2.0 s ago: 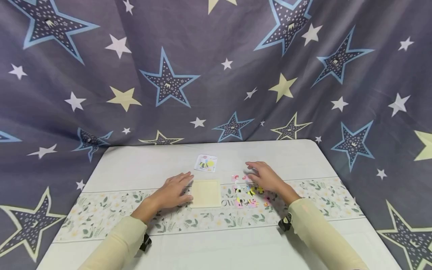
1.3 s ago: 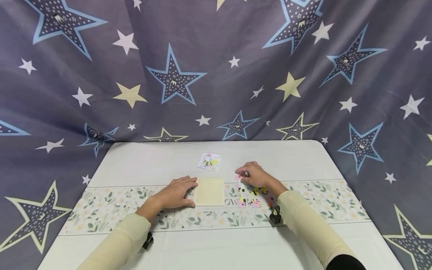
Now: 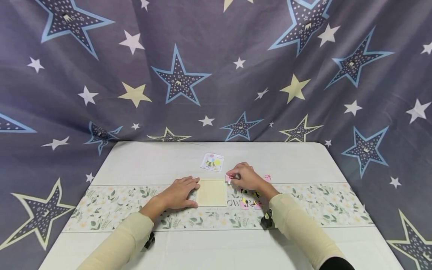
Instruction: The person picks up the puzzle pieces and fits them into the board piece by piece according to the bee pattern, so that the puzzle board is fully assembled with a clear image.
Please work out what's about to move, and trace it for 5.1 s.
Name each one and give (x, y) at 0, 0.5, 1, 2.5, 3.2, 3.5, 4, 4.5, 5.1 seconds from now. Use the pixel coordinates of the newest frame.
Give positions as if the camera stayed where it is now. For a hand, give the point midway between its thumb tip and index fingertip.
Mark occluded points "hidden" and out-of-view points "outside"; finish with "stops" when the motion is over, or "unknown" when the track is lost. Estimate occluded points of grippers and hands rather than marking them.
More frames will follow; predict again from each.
pink puzzle piece with red flower: (229, 180) (211, 184) (203, 185) stops
pink and pale blue puzzle piece: (254, 179) (254, 179) (254, 179) (254, 179) (254, 179) (253, 179) (253, 179) (246, 178) (227, 182)
right hand: (224, 177) (208, 181) (200, 182) (221, 173) (246, 176) (248, 179) (248, 179) (240, 177) (222, 180)

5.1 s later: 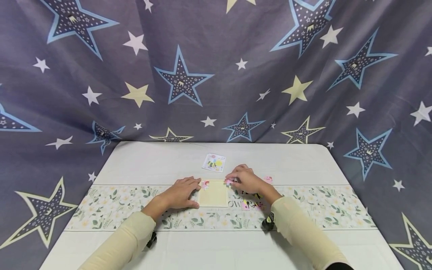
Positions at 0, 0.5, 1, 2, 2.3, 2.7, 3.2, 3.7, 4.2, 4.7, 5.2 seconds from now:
pink and pale blue puzzle piece: (229, 182) (215, 184) stops
right hand: (224, 181) (211, 183) (207, 183) (208, 183) (211, 181) (222, 177) (241, 173) (257, 174) (262, 178) (263, 179) (258, 178)

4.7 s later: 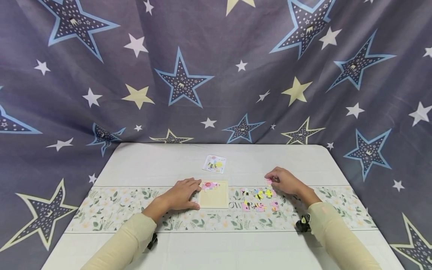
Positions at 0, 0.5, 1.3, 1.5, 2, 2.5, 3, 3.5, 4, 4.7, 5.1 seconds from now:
pink corner puzzle piece: (269, 181) (263, 181) (239, 183) (232, 184) (223, 186) stops
right hand: (263, 180) (258, 179) (234, 181) (227, 182) (218, 185) (216, 185) (216, 185) (221, 183) (233, 183) (240, 190) (238, 191)

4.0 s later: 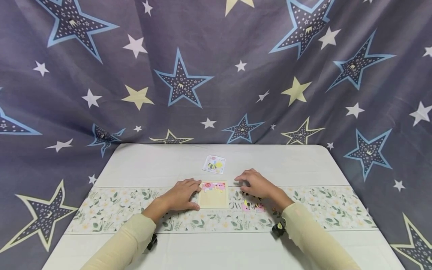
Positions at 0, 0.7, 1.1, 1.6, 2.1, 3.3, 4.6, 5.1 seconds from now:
puzzle piece with bee tail: (244, 194) (245, 193) (245, 193) (237, 193) (220, 195) (204, 196) stops
right hand: (233, 183) (239, 191) (238, 192) (231, 190) (216, 193) (200, 195) (211, 188) (225, 185)

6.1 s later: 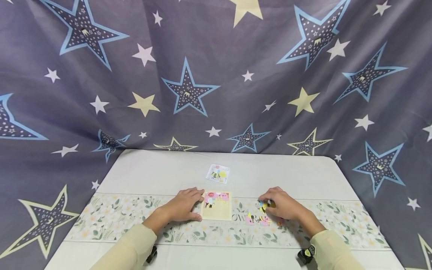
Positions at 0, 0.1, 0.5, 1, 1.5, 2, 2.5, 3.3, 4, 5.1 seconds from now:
puzzle piece with yellow-black bee stripes: (263, 206) (264, 207) (264, 207) (258, 206) (248, 203) (237, 204) (223, 205) (215, 204) stops
right hand: (257, 203) (258, 204) (258, 205) (253, 203) (242, 200) (232, 200) (219, 202) (212, 203) (213, 200) (256, 196)

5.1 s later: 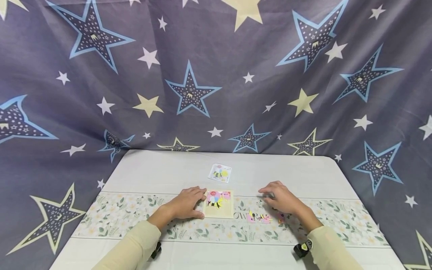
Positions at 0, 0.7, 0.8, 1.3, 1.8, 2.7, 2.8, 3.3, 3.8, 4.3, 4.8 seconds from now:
yellow bee-face puzzle piece: hidden (275, 205) (275, 206) (275, 205) (261, 203) (236, 203) (232, 203) (223, 203) stops
right hand: (257, 195) (270, 202) (270, 203) (270, 203) (257, 201) (232, 201) (228, 201) (221, 201) (220, 202) (221, 202) (230, 200)

